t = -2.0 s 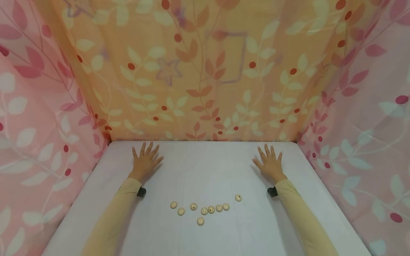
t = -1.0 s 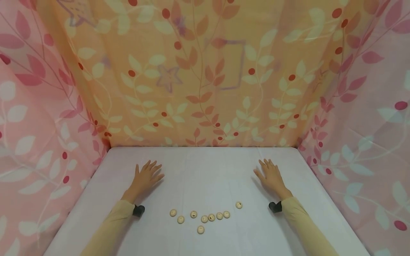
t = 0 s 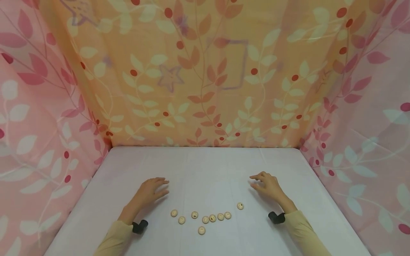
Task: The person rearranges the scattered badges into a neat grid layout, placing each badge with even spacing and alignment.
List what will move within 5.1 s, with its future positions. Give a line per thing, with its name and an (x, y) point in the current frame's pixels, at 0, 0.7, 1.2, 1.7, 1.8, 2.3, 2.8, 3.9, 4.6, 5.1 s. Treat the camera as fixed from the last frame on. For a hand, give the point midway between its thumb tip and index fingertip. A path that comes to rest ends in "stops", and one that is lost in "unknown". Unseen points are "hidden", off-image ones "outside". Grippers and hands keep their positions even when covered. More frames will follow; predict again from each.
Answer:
round wooden badge: (174, 213) (174, 213) (174, 213) (174, 212) (174, 212) (174, 212) (176, 209) (181, 192) (183, 183) (184, 177)
left hand: (167, 188) (171, 204) (174, 212) (173, 215) (174, 215) (174, 214) (176, 211) (181, 195) (182, 184) (183, 178)
right hand: (251, 183) (243, 197) (238, 205) stops

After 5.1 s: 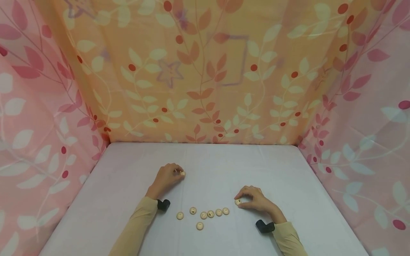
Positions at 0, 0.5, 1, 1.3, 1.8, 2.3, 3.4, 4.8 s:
left hand: (182, 175) (182, 172) (182, 171) (182, 171) (182, 171) (181, 174) (181, 190) (181, 213)

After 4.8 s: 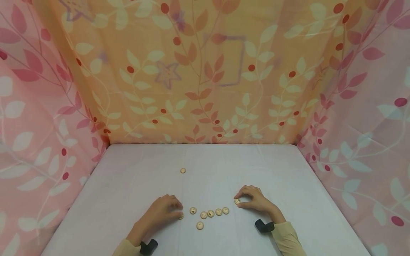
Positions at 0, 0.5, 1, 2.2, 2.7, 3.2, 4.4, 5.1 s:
round wooden badge: (181, 215) (181, 215) (180, 215) (176, 207) (176, 197) (175, 189) (172, 174) (172, 171)
left hand: (181, 213) (180, 218) (179, 218) (174, 210) (176, 199) (174, 191) (170, 176) (170, 172)

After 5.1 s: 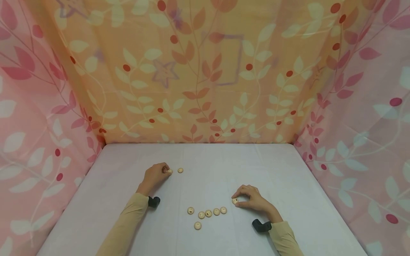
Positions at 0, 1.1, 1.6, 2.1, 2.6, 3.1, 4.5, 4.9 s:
left hand: (168, 172) (167, 173) (168, 177) (172, 183) (177, 190) (184, 201) (189, 212) (190, 213)

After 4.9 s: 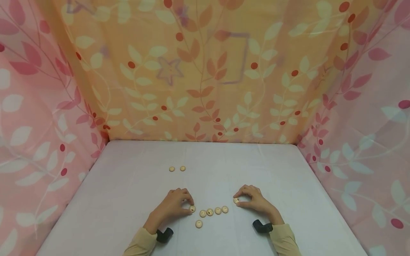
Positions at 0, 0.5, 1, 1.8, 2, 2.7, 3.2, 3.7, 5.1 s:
round wooden badge with dark mark: (192, 208) (192, 208) (191, 207) (183, 199) (181, 196) (172, 187) (167, 180) (163, 175) (160, 170)
left hand: (191, 211) (191, 211) (190, 209) (182, 201) (180, 198) (170, 188) (165, 181) (162, 176) (158, 171)

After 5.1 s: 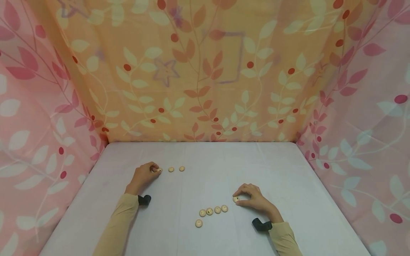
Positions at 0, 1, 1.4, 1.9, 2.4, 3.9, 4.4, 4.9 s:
left hand: (157, 171) (159, 175) (161, 179) (165, 182) (170, 188) (190, 207) (193, 212) (196, 219)

